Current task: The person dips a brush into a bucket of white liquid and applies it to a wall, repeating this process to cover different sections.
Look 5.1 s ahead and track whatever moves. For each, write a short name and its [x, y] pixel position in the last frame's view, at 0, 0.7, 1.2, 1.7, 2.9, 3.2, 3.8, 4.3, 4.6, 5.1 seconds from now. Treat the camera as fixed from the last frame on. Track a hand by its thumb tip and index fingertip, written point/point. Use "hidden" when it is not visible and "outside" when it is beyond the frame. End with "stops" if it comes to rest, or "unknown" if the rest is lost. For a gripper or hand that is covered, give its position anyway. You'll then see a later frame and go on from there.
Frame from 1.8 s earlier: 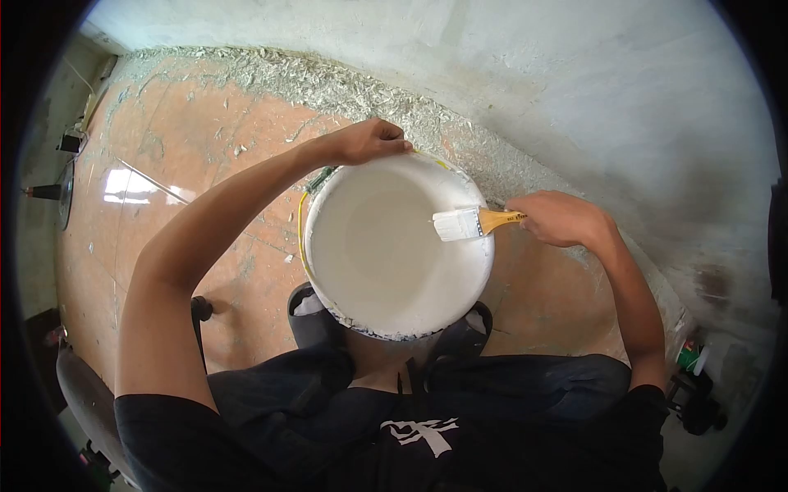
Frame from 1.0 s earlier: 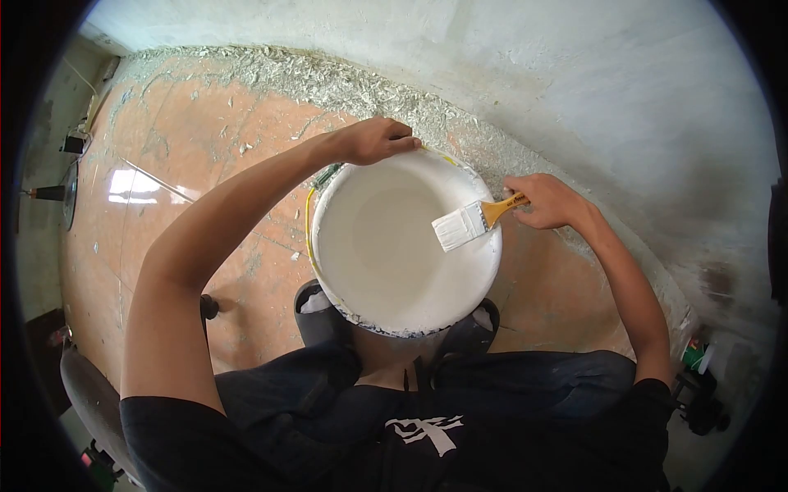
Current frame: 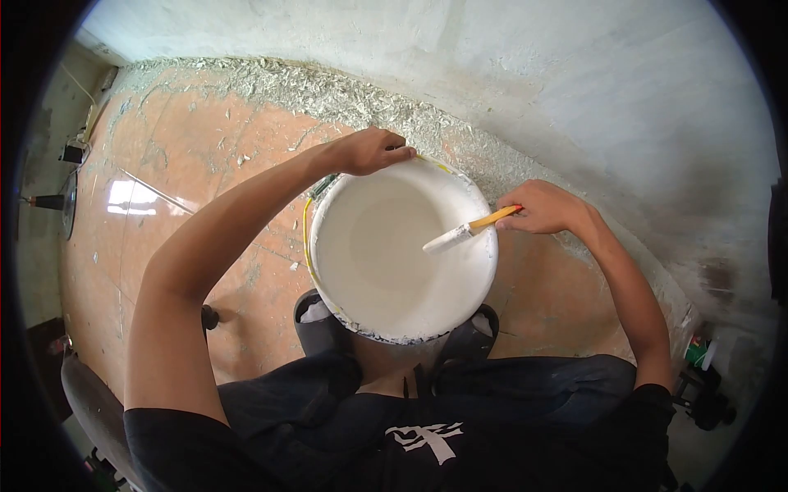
paintbrush with yellow handle and orange tip: [474, 226] [474, 233] [477, 223] [453, 252] [392, 287] [392, 286] [393, 263] [386, 277] [378, 277] [381, 262]
right hand: [501, 227]/[510, 221] [494, 223]/[513, 221] [491, 218]/[507, 222] [478, 239]/[500, 224] [414, 290]/[423, 276] [413, 289]/[421, 273] [413, 262]/[433, 251] [399, 278]/[417, 265] [389, 276]/[408, 260] [407, 261]/[410, 246]

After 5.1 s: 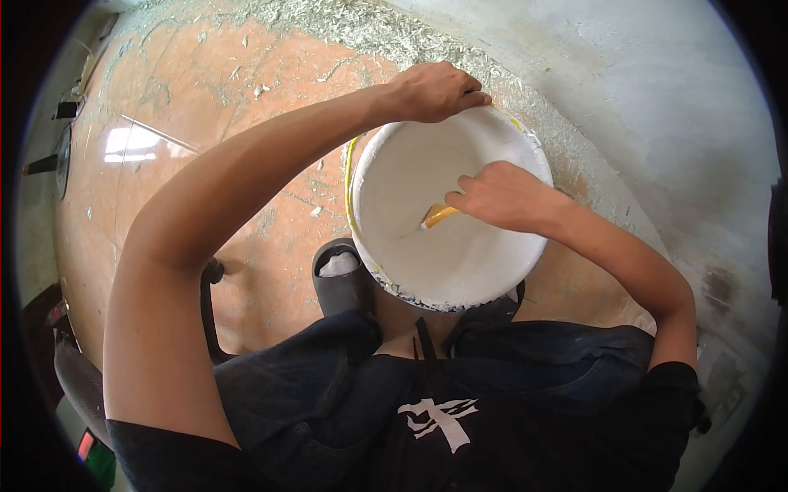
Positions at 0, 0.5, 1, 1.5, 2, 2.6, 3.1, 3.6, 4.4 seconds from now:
paintbrush with yellow handle and orange tip: [433, 218] [440, 228] [435, 237] [433, 228] [455, 230] [446, 235] [441, 207] [442, 204] [429, 212]
right hand: [464, 220]/[467, 203] [471, 224]/[470, 212] [450, 242]/[457, 224] [452, 231]/[456, 211] [473, 232]/[482, 214] [464, 233]/[475, 216] [458, 209]/[467, 199] [460, 205]/[465, 196] [438, 221]/[437, 214]

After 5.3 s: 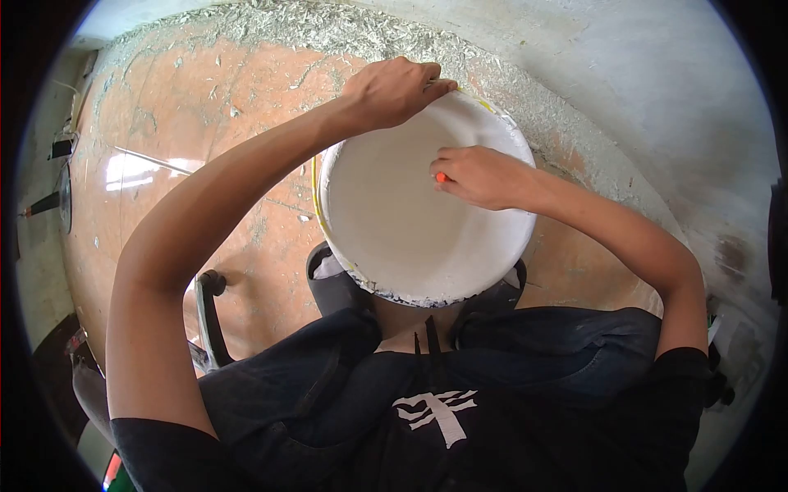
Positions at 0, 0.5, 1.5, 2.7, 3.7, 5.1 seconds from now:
paintbrush with yellow handle and orange tip: [440, 180] [433, 196] [423, 203] [436, 200] [408, 204] [559, 197]
left hand: [454, 87]/[423, 88] [454, 86]/[424, 87] [454, 86]/[422, 87] [452, 86]/[430, 90] [454, 87]/[427, 95] [466, 80]/[441, 90]
right hand: [441, 190]/[443, 185] [434, 208]/[434, 202] [427, 207]/[427, 204] [440, 206]/[437, 202] [426, 211]/[419, 205] [610, 205]/[597, 196]

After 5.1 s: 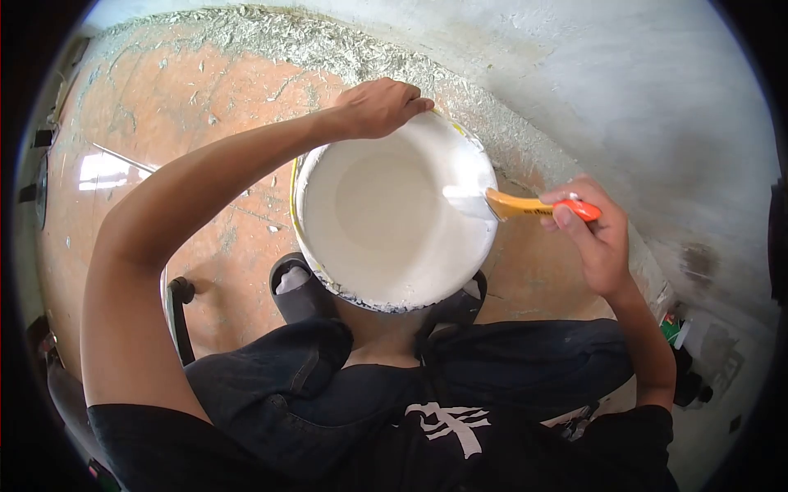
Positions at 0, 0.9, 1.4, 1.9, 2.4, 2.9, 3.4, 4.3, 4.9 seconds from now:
paintbrush with yellow handle and orange tip: [511, 204] [529, 201] [534, 205] [529, 202] [524, 201] [523, 202] [521, 204] stops
left hand: [432, 101]/[408, 110] [452, 111]/[432, 118] [453, 112]/[434, 116] unknown
right hand: [558, 210]/[546, 202] [613, 209]/[590, 201] [621, 220]/[599, 204] [603, 222]/[592, 204] [596, 222]/[585, 203] [594, 223]/[584, 203] [591, 224]/[584, 205] [588, 227]/[582, 206] [582, 227]/[578, 207]

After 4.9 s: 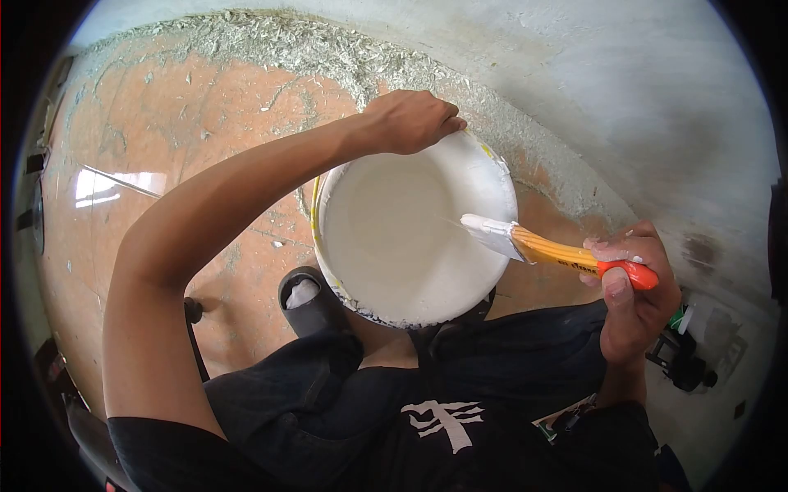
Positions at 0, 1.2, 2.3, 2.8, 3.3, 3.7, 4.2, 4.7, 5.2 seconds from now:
paintbrush with yellow handle and orange tip: [542, 248] [541, 246] [518, 245] [518, 247] [516, 252] [514, 253] [503, 261] [498, 253] [493, 250]
right hand: [605, 273]/[601, 250] [594, 273]/[601, 248] [574, 274]/[585, 248] [574, 276]/[586, 248] [573, 281]/[581, 243] [573, 282]/[578, 244] [555, 297]/[534, 273] [545, 293]/[535, 273] [538, 293]/[532, 277]

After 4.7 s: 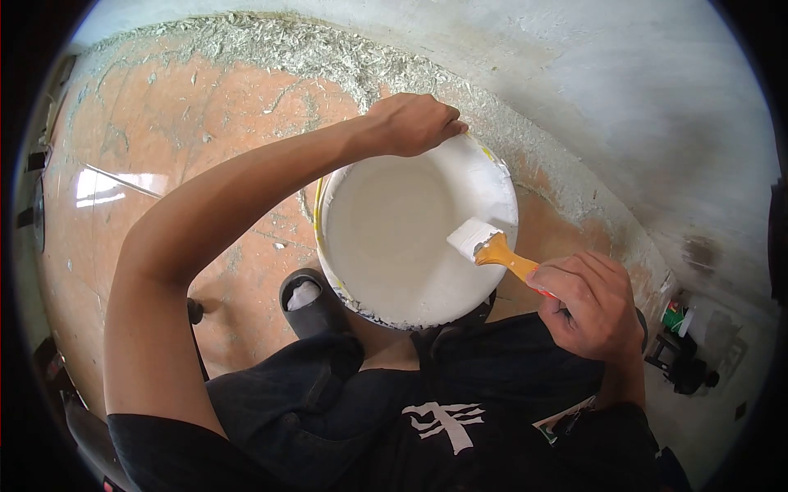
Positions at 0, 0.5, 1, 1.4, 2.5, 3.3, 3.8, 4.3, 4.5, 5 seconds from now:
paintbrush with yellow handle and orange tip: [499, 253] [493, 251] [495, 250] [497, 251] [497, 259] [493, 269] [495, 251] [500, 247] [501, 246] [500, 255]
right hand: [545, 293]/[535, 273] [538, 293]/[533, 277] [543, 285]/[538, 268] [545, 275]/[548, 258] [550, 284]/[561, 260] [543, 287]/[557, 262] [548, 277]/[560, 257] unknown

